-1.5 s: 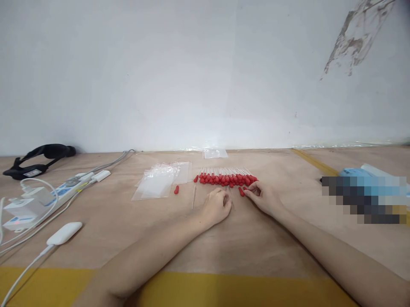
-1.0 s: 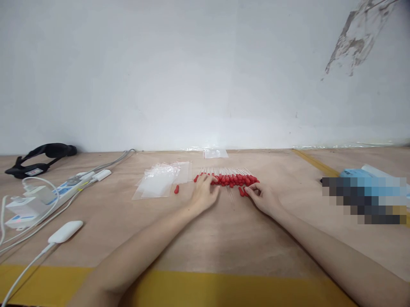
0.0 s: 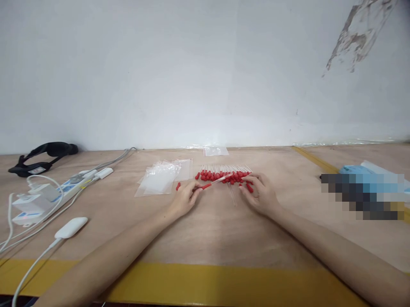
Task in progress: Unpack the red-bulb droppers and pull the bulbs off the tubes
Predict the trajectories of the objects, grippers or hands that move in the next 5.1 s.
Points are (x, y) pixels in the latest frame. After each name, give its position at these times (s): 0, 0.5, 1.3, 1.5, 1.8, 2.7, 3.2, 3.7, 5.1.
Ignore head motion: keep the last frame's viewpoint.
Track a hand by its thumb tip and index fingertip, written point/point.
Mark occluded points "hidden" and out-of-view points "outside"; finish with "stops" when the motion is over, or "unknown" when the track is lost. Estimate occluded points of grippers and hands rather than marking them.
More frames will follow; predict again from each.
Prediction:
red dropper bulb: (206, 186) (208, 197) (210, 202) (210, 202) (211, 203) (178, 181) (185, 185) hidden (191, 186)
clear dropper tube: (222, 179) (220, 198) (218, 202) (218, 203) (219, 203) hidden hidden hidden hidden
red dropper bulb: hidden hidden hidden hidden hidden hidden hidden (205, 175) (214, 199)
left hand: (201, 189)/(202, 189) (202, 198)/(206, 195) (213, 202)/(209, 207) (213, 203)/(208, 208) (212, 204)/(208, 209) (179, 182)/(181, 182) (192, 185)/(192, 181) (211, 173)/(207, 175) (215, 201)/(216, 200)
right hand: (243, 189)/(241, 180) (222, 200)/(220, 196) (223, 202)/(223, 204) (225, 203)/(224, 204) (228, 203)/(224, 203) (227, 191)/(228, 194) (218, 200)/(227, 197) (228, 192)/(231, 191) (222, 201)/(221, 202)

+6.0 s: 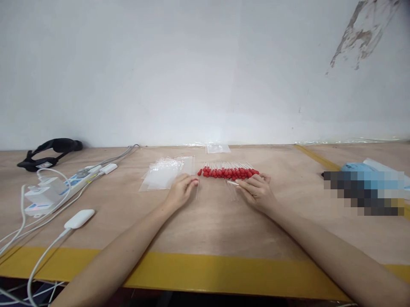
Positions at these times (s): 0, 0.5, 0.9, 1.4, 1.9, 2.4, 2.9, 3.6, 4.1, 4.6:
red dropper bulb: (195, 182) (176, 176) hidden hidden hidden hidden hidden hidden hidden hidden
red dropper bulb: hidden hidden hidden (201, 168) (209, 193) (212, 196) (210, 199) (183, 174) hidden hidden
clear dropper tube: hidden hidden hidden hidden (221, 193) (219, 197) (218, 198) (224, 180) hidden hidden
left hand: (195, 180)/(200, 181) (180, 176)/(178, 172) (198, 172)/(195, 171) (202, 167)/(199, 171) (209, 194)/(207, 191) (215, 196)/(215, 197) (213, 199)/(211, 201) (184, 175)/(184, 173) (198, 178)/(195, 177) (207, 171)/(203, 174)
right hand: (239, 187)/(233, 184) (230, 184)/(228, 188) (220, 196)/(225, 194) (226, 188)/(227, 184) (222, 194)/(220, 190) (221, 196)/(221, 198) (229, 197)/(221, 199) (228, 184)/(226, 185) (217, 193)/(224, 193) (224, 188)/(226, 189)

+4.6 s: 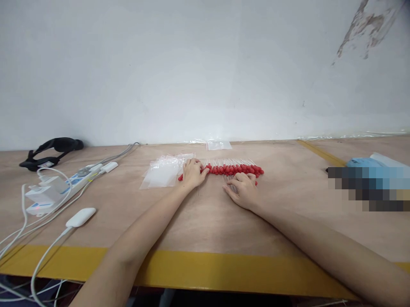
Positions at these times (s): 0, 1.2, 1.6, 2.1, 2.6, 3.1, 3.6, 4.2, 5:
red dropper bulb: (206, 168) (213, 188) (212, 190) (173, 169) (178, 172) hidden hidden hidden hidden
clear dropper tube: hidden (219, 190) (219, 191) (224, 175) hidden hidden hidden hidden hidden
red dropper bulb: hidden hidden hidden hidden hidden (204, 168) (202, 172) (213, 187) (212, 193)
clear dropper tube: hidden hidden hidden hidden hidden hidden (214, 164) (220, 189) (219, 193)
left hand: (208, 168)/(203, 171) (215, 190)/(215, 190) (214, 191)/(214, 193) (176, 167)/(179, 166) (183, 170)/(182, 169) (209, 167)/(204, 169) (204, 173)/(203, 174) (218, 191)/(217, 188) (214, 192)/(211, 198)
right hand: (225, 185)/(228, 186) (223, 191)/(221, 192) (226, 192)/(222, 192) (231, 178)/(227, 176) (221, 187)/(224, 188) (218, 192)/(221, 188) (225, 185)/(224, 171) (222, 188)/(220, 187) (231, 193)/(222, 193)

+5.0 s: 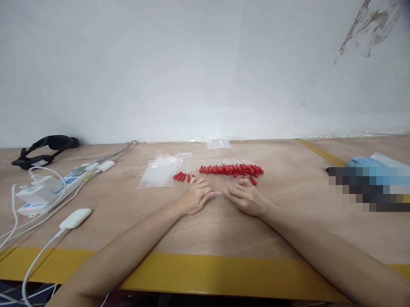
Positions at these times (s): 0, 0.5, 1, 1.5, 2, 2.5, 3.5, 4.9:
red dropper bulb: (212, 194) (191, 175) (184, 173) hidden hidden hidden hidden hidden
clear dropper tube: (219, 194) (227, 179) (212, 183) (208, 190) (203, 186) hidden hidden hidden
red dropper bulb: hidden hidden hidden hidden (200, 168) (205, 179) (213, 193) (182, 167)
clear dropper tube: hidden hidden hidden hidden hidden (220, 179) (221, 194) (205, 183)
left hand: (214, 193)/(211, 198) (191, 173)/(194, 177) (188, 172)/(187, 172) (189, 170)/(189, 169) (204, 168)/(199, 171) (202, 180)/(202, 180) (216, 194)/(213, 196) (187, 169)/(185, 169)
right hand: (231, 194)/(222, 193) (234, 182)/(231, 181) (214, 184)/(213, 186) (209, 205)/(205, 190) (205, 194)/(204, 185) (234, 184)/(232, 170) (225, 194)/(224, 194) (202, 186)/(205, 184)

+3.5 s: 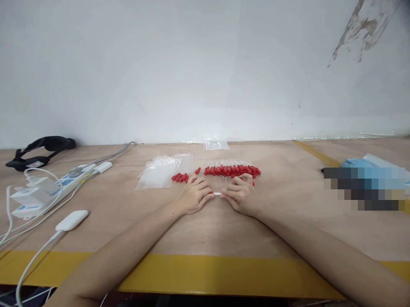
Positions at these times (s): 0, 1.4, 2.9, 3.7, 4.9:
red dropper bulb: (211, 194) (180, 168) hidden hidden hidden
clear dropper tube: (218, 194) (203, 184) hidden hidden hidden
red dropper bulb: (198, 171) (198, 171) (208, 193) (179, 169) hidden
clear dropper tube: hidden hidden (216, 195) (220, 178) hidden
left hand: (214, 195)/(211, 196) (185, 170)/(183, 171) (210, 195)/(210, 194) (180, 171)/(183, 170) (208, 173)/(203, 171)
right hand: (223, 195)/(222, 194) (200, 187)/(203, 185) (217, 195)/(218, 197) (230, 183)/(224, 179) (225, 183)/(225, 180)

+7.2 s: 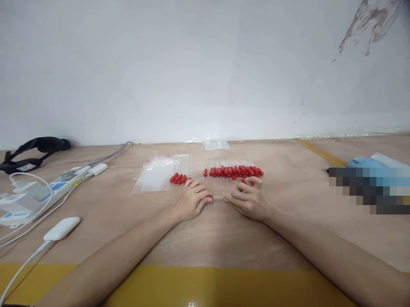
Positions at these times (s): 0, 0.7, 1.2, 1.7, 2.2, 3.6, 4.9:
red dropper bulb: (210, 197) (181, 171) (182, 179) hidden hidden hidden hidden
clear dropper tube: (218, 198) (211, 181) (206, 189) hidden hidden hidden hidden
red dropper bulb: (206, 173) (206, 173) (206, 173) (205, 171) (206, 186) (213, 194) (170, 169)
clear dropper tube: hidden hidden hidden hidden (219, 183) (220, 194) (211, 185)
left hand: (209, 196)/(209, 199) (181, 173)/(181, 172) (189, 177)/(187, 178) (208, 172)/(203, 175) (202, 187)/(203, 186) (214, 194)/(217, 195) (176, 169)/(173, 167)
right hand: (233, 196)/(225, 197) (216, 184)/(214, 185) (206, 185)/(210, 190) (232, 183)/(229, 182) (227, 190)/(221, 175) (225, 195)/(220, 198) (216, 186)/(214, 184)

